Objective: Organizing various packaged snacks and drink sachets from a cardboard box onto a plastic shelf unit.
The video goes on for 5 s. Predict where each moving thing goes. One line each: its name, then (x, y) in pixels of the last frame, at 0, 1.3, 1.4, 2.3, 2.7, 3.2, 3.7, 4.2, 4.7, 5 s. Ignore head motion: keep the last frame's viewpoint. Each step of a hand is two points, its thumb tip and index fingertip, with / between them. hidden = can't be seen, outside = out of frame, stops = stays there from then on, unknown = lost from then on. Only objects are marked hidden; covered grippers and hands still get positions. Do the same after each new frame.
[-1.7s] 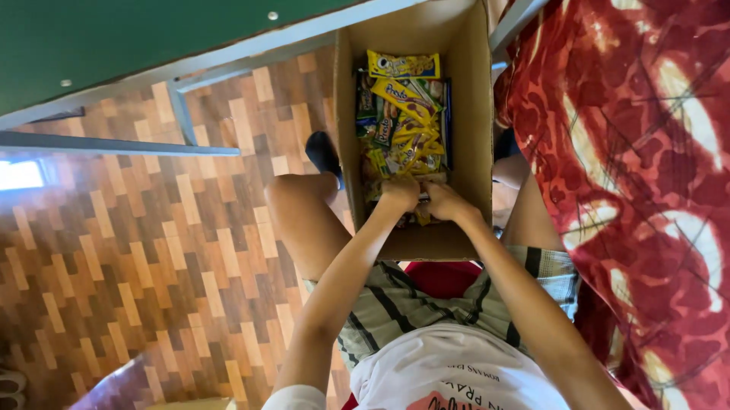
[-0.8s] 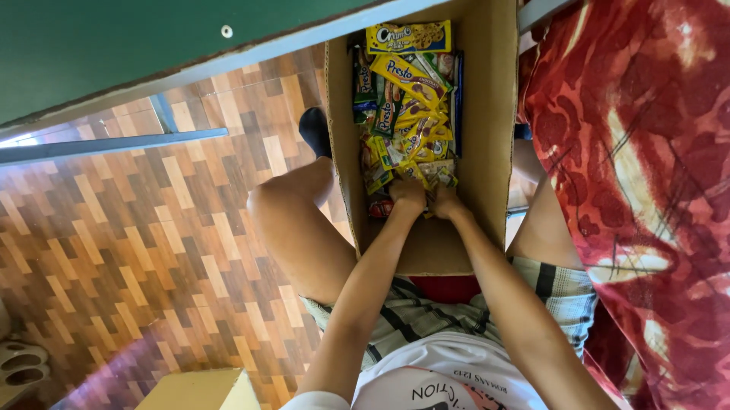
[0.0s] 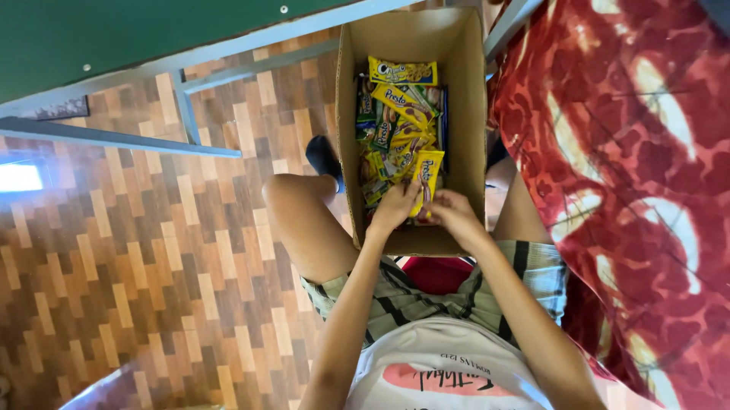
yellow Presto chocolate biscuit pack: (425, 182) (427, 267) (428, 269) (456, 253) (442, 274) (428, 286) (403, 287) (421, 296) (428, 284) (435, 274)
left hand: (417, 182)/(416, 193) (433, 257)/(426, 242) (433, 258)/(420, 247) (419, 241)/(420, 233) (420, 264)/(417, 254) (425, 281)/(421, 268) (380, 266)/(379, 257) (404, 300)/(403, 274) (405, 276)/(397, 259) (408, 264)/(396, 244)
right hand: (427, 204)/(424, 202) (424, 253)/(426, 243) (427, 260)/(429, 251) (483, 241)/(492, 220) (463, 276)/(474, 260) (432, 278)/(433, 261) (425, 296)/(427, 279) (451, 280)/(446, 273) (450, 288)/(456, 273) (465, 273)/(468, 257)

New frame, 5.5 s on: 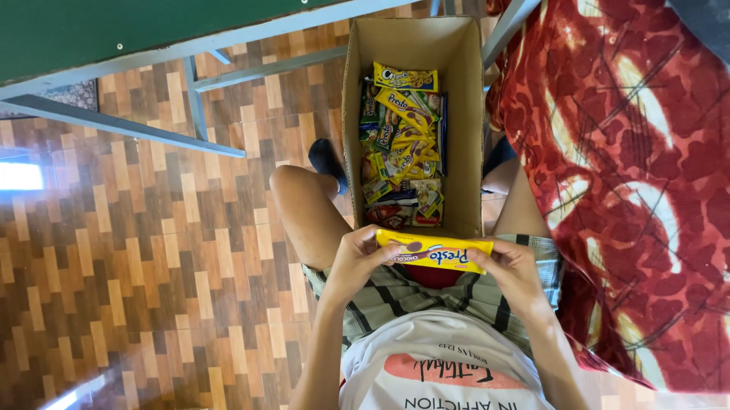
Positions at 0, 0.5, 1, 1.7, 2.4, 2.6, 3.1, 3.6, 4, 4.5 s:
yellow Presto chocolate biscuit pack: (433, 252) (432, 251) (427, 226) (408, 94) stops
yellow-green seasoning sachet: hidden hidden hidden hidden hidden hidden hidden (424, 145) (422, 150) (429, 169)
left hand: (397, 247)/(398, 242) (392, 252)/(393, 234) (389, 237)/(389, 225) (381, 136)/(386, 106) (397, 143)/(405, 134) (393, 139)/(399, 132) (397, 140)/(403, 131) (389, 143)/(400, 132) (411, 147)/(414, 137) (421, 166)/(420, 156)
right hand: (473, 255)/(467, 246) (478, 254)/(479, 230) (455, 239)/(456, 219) (420, 126)/(422, 118) (392, 171)/(400, 157) (439, 173)/(442, 162) (406, 180)/(402, 175) (417, 190)/(415, 189) (432, 142)/(414, 139) (444, 172)/(427, 165)

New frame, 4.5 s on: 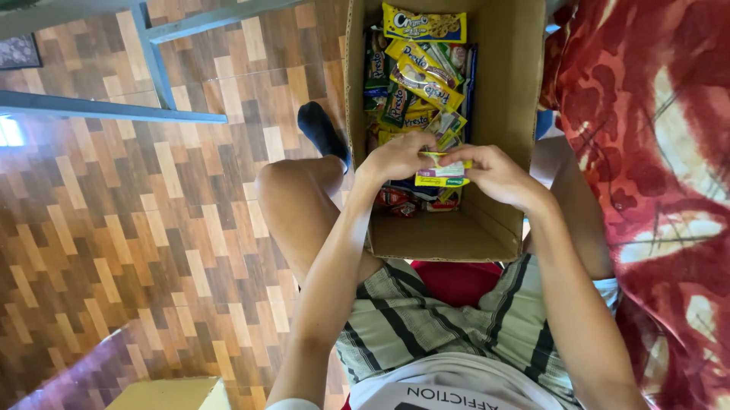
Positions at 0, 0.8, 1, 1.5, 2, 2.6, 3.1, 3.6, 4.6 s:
yellow Presto chocolate biscuit pack: (427, 88) (409, 88) (408, 87) (418, 110) (421, 160) (424, 186) (430, 198) (439, 200) (441, 141)
yellow-green seasoning sachet: (443, 170) (428, 154) (428, 154) hidden hidden hidden hidden hidden hidden
yellow Presto biscuit pack: (419, 60) (401, 68) (402, 74) hidden hidden hidden hidden hidden hidden
dark green Presto biscuit pack: (397, 104) (388, 106) (386, 107) (382, 109) (394, 149) (389, 140) (403, 141) (411, 138) (412, 100)
left hand: (432, 166)/(431, 152) (404, 110)/(378, 69) (415, 116)/(367, 70) (405, 139)/(384, 104) (407, 173)/(385, 145) (418, 162)/(374, 140) (427, 176)/(397, 138) (436, 162)/(405, 146) (419, 118)/(401, 101)
right hand: (462, 177)/(440, 167) (416, 119)/(435, 60) (406, 119)/(437, 67) (412, 148)/(426, 128) (419, 193)/(413, 167) (414, 170)/(429, 155) (438, 175)/(443, 164) (438, 177)/(436, 170) (440, 122)/(436, 115)

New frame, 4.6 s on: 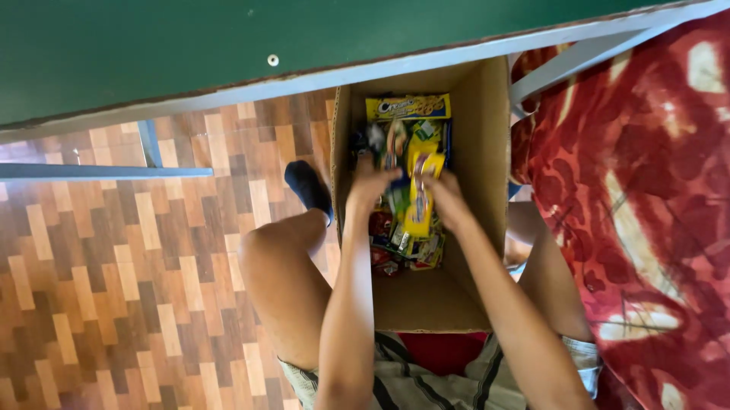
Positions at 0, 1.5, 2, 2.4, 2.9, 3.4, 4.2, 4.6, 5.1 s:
yellow Presto chocolate biscuit pack: (421, 196) (413, 125) hidden hidden hidden hidden hidden hidden hidden
left hand: (401, 171)/(384, 154) (396, 159)/(376, 144) (390, 155)/(377, 138) (387, 151)/(378, 146) (385, 150)/(377, 143) (386, 175)/(381, 175) (383, 215)/(383, 211) (390, 202)/(392, 197) (394, 196)/(398, 189)
right hand: (420, 176)/(416, 170) (395, 150)/(393, 136) (407, 150)/(404, 139) (405, 148)/(405, 141) (408, 145)/(409, 145) (410, 174)/(405, 171) (399, 234)/(403, 218) (417, 175)/(421, 147) (414, 164)/(412, 162)

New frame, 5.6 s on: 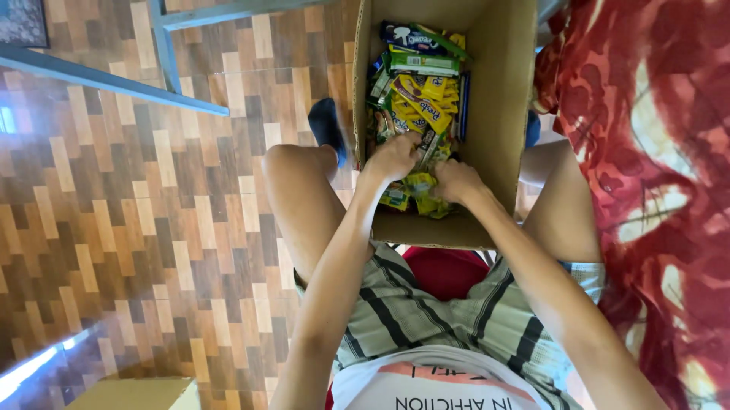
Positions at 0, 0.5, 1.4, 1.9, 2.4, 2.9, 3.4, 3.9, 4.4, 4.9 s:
yellow-green Knorr soup mix sachet: hidden (430, 192) (427, 184) (445, 196) (458, 207) (453, 221) (446, 227) (441, 218) (475, 200) (468, 220)
left hand: (418, 152)/(417, 140) (418, 173)/(401, 163) (407, 179)/(412, 170) (431, 179)/(423, 152) (454, 180)/(442, 181) (445, 203)/(433, 200) (436, 204)/(428, 208) (431, 198)/(427, 196) (462, 201)/(466, 193) (447, 195)/(438, 213)
right hand: (431, 191)/(438, 177) (439, 177)/(430, 166) (436, 179)/(440, 173) (452, 175)/(454, 175) (462, 201)/(459, 188) (449, 212)/(452, 206) (443, 221)/(450, 220) (440, 215)/(447, 212) (488, 201)/(476, 200) (486, 227)/(474, 224)

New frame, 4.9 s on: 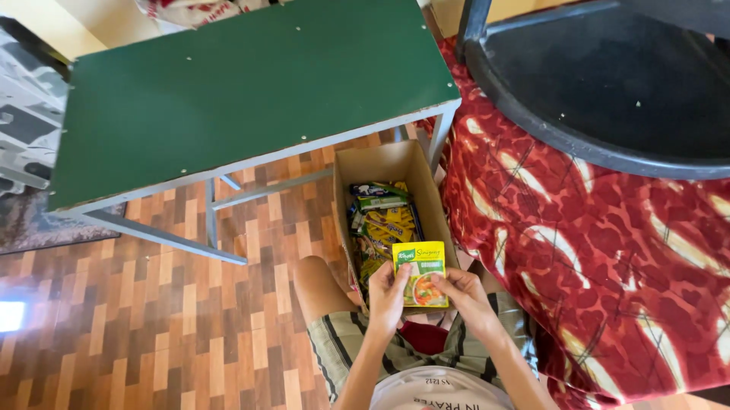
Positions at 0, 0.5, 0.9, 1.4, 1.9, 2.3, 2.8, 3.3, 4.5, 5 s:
yellow-green Knorr soup mix sachet: (420, 274) (470, 275) (640, 212) outside outside outside outside outside hidden hidden
left hand: (407, 264)/(405, 278) (440, 283)/(427, 254) (569, 219)/(575, 195) outside outside outside outside outside (415, 253)/(415, 251) (417, 284)/(416, 282)
right hand: (436, 280)/(430, 281) (494, 284)/(493, 273) (672, 237)/(683, 206) outside outside outside outside outside (422, 257)/(421, 247) (425, 287)/(423, 283)

